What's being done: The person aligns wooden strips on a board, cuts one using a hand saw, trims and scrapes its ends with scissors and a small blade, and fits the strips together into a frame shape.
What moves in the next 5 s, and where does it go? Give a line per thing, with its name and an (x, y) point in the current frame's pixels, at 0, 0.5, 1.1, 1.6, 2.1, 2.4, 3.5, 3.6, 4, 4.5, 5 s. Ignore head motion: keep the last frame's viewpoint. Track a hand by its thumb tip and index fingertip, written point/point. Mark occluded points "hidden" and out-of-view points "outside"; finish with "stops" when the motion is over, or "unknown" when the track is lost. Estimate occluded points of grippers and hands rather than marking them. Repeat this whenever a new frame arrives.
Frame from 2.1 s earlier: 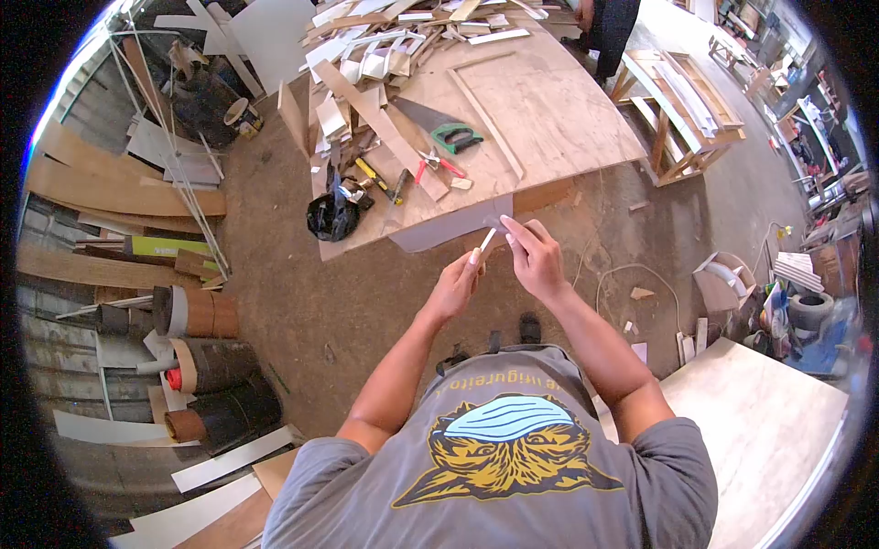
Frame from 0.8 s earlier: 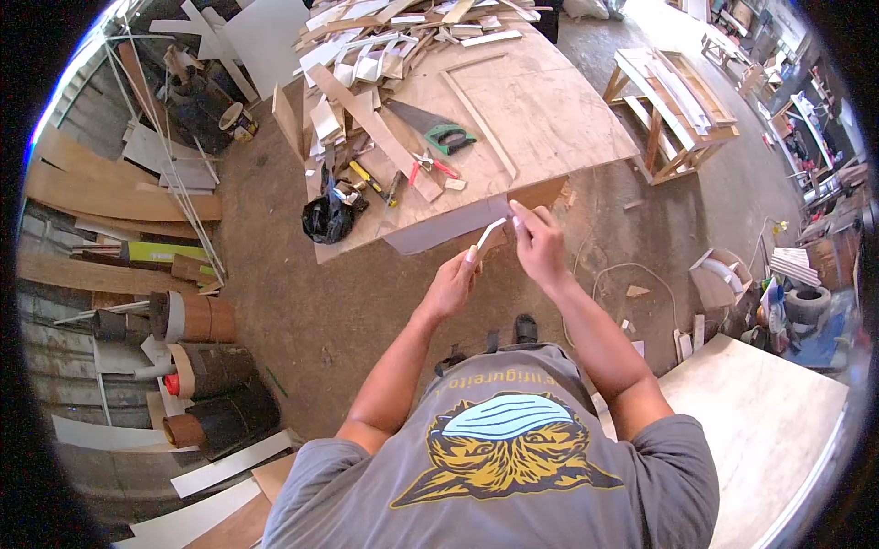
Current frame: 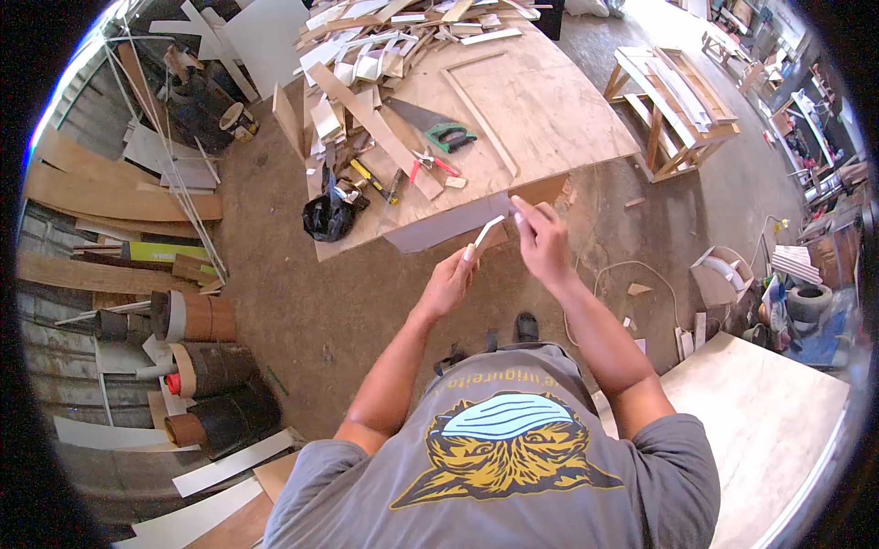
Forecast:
narrow mitred wooden strip: (477, 243) (435, 287) (415, 261) (436, 284) (427, 310) (471, 270) (465, 254) stops
small metal blade: (514, 206) (520, 201) (559, 240) (566, 232) (511, 235) (527, 220) (492, 218) (476, 228) (492, 213) (478, 227) (494, 214)
left hand: (470, 247)/(474, 270) (441, 231)/(460, 252) (267, 272)/(285, 254) (299, 312)/(316, 297) (483, 286)/(482, 274) (473, 275)/(476, 282) (460, 261)/(458, 275) stops
right hand: (516, 217)/(511, 199) (525, 211)/(522, 202) (552, 241)/(554, 241) (552, 241)/(546, 250) (496, 246)/(499, 257) (521, 234)/(513, 233) (498, 225)/(493, 211) (488, 236)/(479, 222) (493, 226)/(486, 211) (486, 238)/(478, 222) (493, 228)/(488, 213)

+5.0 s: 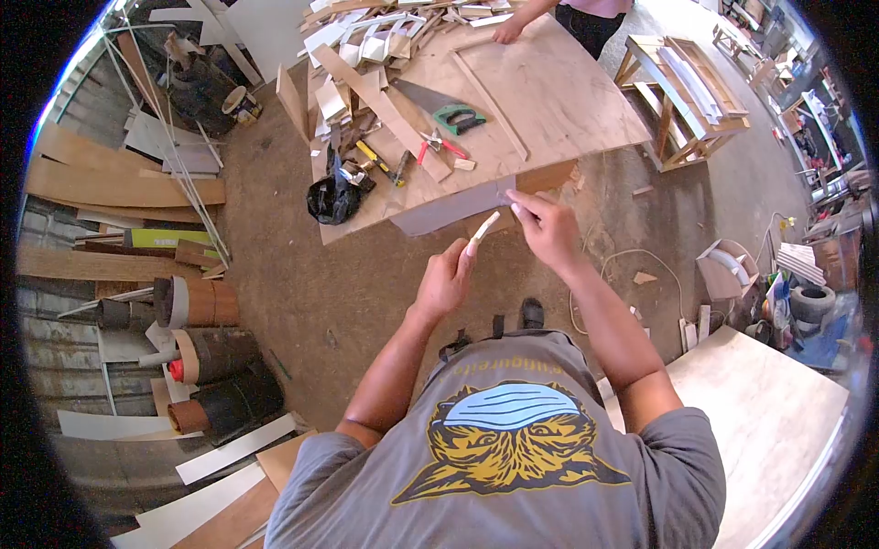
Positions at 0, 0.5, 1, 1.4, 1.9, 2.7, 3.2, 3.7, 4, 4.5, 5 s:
narrow mitred wooden strip: (475, 240) (477, 239) (480, 238) (472, 246) (468, 246) (468, 254) (464, 244) (527, 210) (511, 195) (460, 132) (456, 91)
small metal blade: (508, 198) (509, 199) (507, 206) (513, 198) (486, 214) (497, 204) (530, 213) (583, 209) (530, 175) (488, 137) (485, 115)
left hand: (473, 247)/(466, 260) (473, 244)/(469, 264) (475, 241)/(477, 271) (469, 238)/(474, 272) (463, 240)/(468, 273) (468, 245)/(470, 277) (464, 207)/(482, 229) (519, 188)/(523, 189) (493, 173)/(497, 171) (426, 103)/(440, 112) (420, 63)/(438, 72)
right hand: (507, 212)/(502, 197) (518, 209)/(513, 193) (516, 216)/(508, 197) (522, 210)/(517, 191) (500, 227)/(492, 210) (506, 215)/(500, 198) (531, 226)/(536, 209) (581, 215)/(579, 204) (542, 186)/(539, 178) (491, 144)/(495, 147) (485, 124)/(489, 122)

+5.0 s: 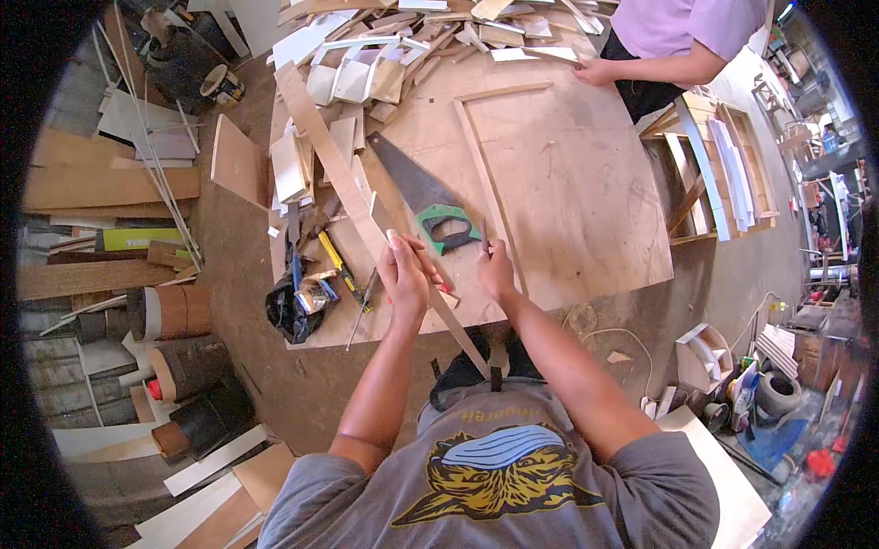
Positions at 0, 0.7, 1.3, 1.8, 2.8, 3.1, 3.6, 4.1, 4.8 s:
narrow mitred wooden strip: (439, 305) (512, 174) (589, 191) (584, 168) (607, 162) (572, 174) (623, 166) (656, 198) (628, 243)
left hand: (390, 238)/(419, 245) (484, 123)/(485, 131) (535, 182)/(516, 162) (506, 150)/(487, 130) (482, 114)/(477, 97) unknown
right hand: (480, 253)/(486, 246) (531, 224)/(529, 213) (584, 192)/(591, 179) (581, 175)/(588, 157) (602, 167)/(602, 147) (570, 183)/(568, 163) (612, 175)/(613, 155) (655, 201)/(657, 184) (621, 249)/(629, 226)

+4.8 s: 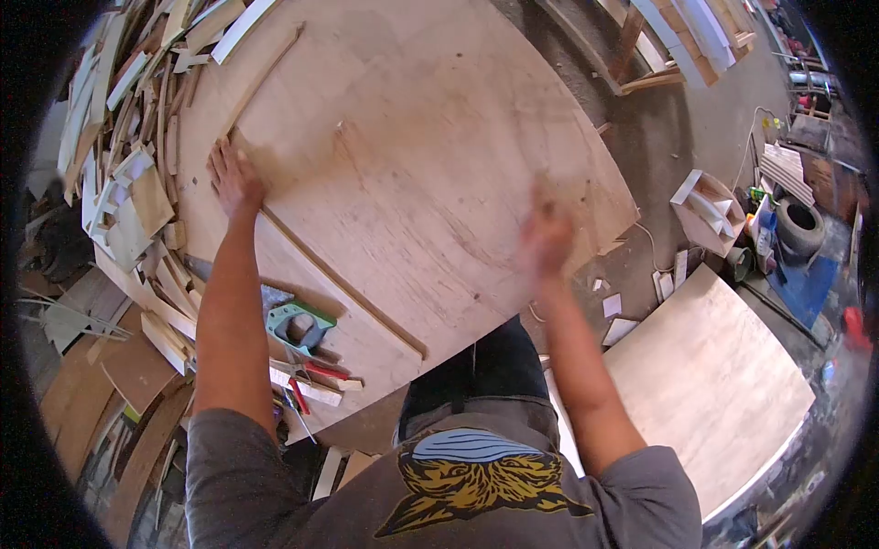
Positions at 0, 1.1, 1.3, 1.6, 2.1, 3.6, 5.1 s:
narrow mitred wooden strip: (544, 206) (529, 147) (436, 124) (424, 108) (416, 101) (420, 117) (449, 149)
left hand: (242, 154)/(223, 140) (244, 156)/(225, 140) (251, 152)/(228, 136) (249, 152)/(227, 137) (251, 146)/(228, 133) (241, 158)/(210, 153) (411, 376)/(394, 371)
right hand: (535, 216)/(534, 180) (527, 171)/(514, 138) (422, 128)/(401, 101) (392, 107)/(379, 80) (391, 102)/(374, 78) (396, 123)/(392, 85) (541, 287)/(547, 275)

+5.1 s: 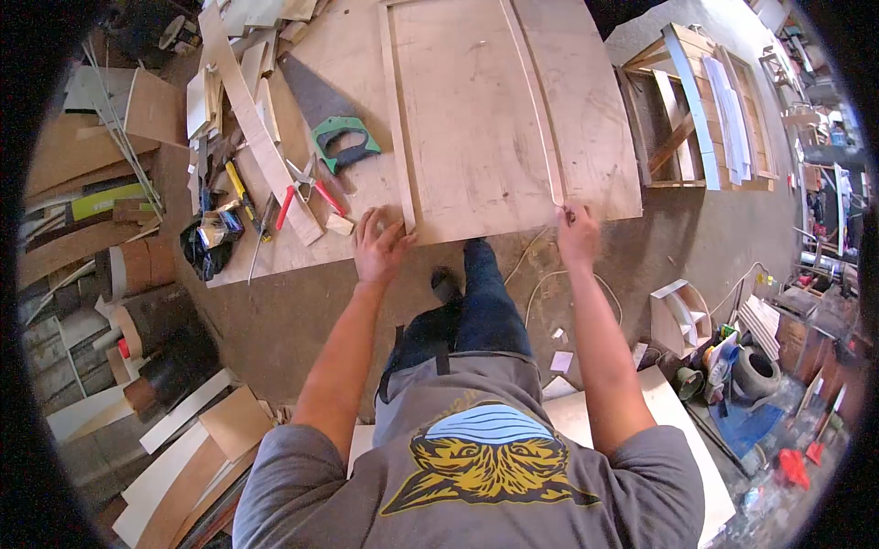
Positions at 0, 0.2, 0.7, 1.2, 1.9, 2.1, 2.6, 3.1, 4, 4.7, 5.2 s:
long notched plywood plank: (254, 126) (254, 126) (254, 126) (254, 126) (254, 126) (254, 126) (254, 126) (239, 104) (229, 119) (343, 207) (384, 300)
left hand: (409, 239)/(399, 224) (411, 238)/(402, 222) (409, 237)/(402, 219) (410, 239)/(401, 218) (411, 242)/(398, 219) (401, 250)/(383, 225) (314, 243)/(302, 243) (266, 189)/(255, 186) (229, 160)/(234, 161) (283, 359)/(276, 352) (271, 363)/(252, 356)
right hand: (561, 210)/(567, 206) (561, 210)/(566, 206) (563, 211)/(566, 206) (558, 213)/(565, 206) (560, 218)/(568, 209) (543, 220)/(557, 205) (421, 224)/(423, 202) (297, 239)/(293, 204) (291, 216)/(293, 201) (409, 63)/(405, 71) (532, 242)/(524, 240)

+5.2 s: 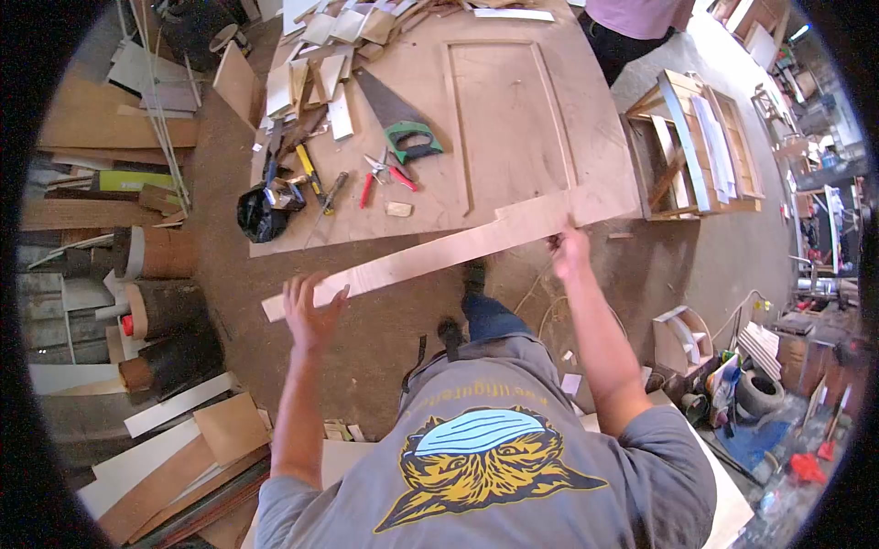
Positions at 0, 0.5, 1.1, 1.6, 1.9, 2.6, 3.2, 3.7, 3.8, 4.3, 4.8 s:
long notched plywood plank: (446, 251) (452, 256) (439, 247) (438, 243) (437, 241) (451, 277) (389, 274) (447, 279) (459, 270) (512, 222) (531, 206)
left hand: (341, 287)/(327, 275) (441, 262)/(455, 261) (447, 246)/(455, 244) (447, 240)/(454, 239) (446, 239)/(454, 239) (402, 290)/(418, 287) (386, 289)/(404, 286) (403, 296)/(420, 294) (379, 288)/(395, 280) (334, 199)/(342, 196) (397, 120)/(410, 124)
right hand: (562, 213)/(556, 214) (527, 245)/(520, 248) (515, 233)/(507, 238) (516, 230)/(508, 235) (514, 231)/(506, 236) (557, 265)/(550, 265) (497, 288)/(514, 268) (503, 312)/(496, 280) (512, 302)/(507, 269) (553, 244)/(549, 210) (572, 255)/(579, 220)

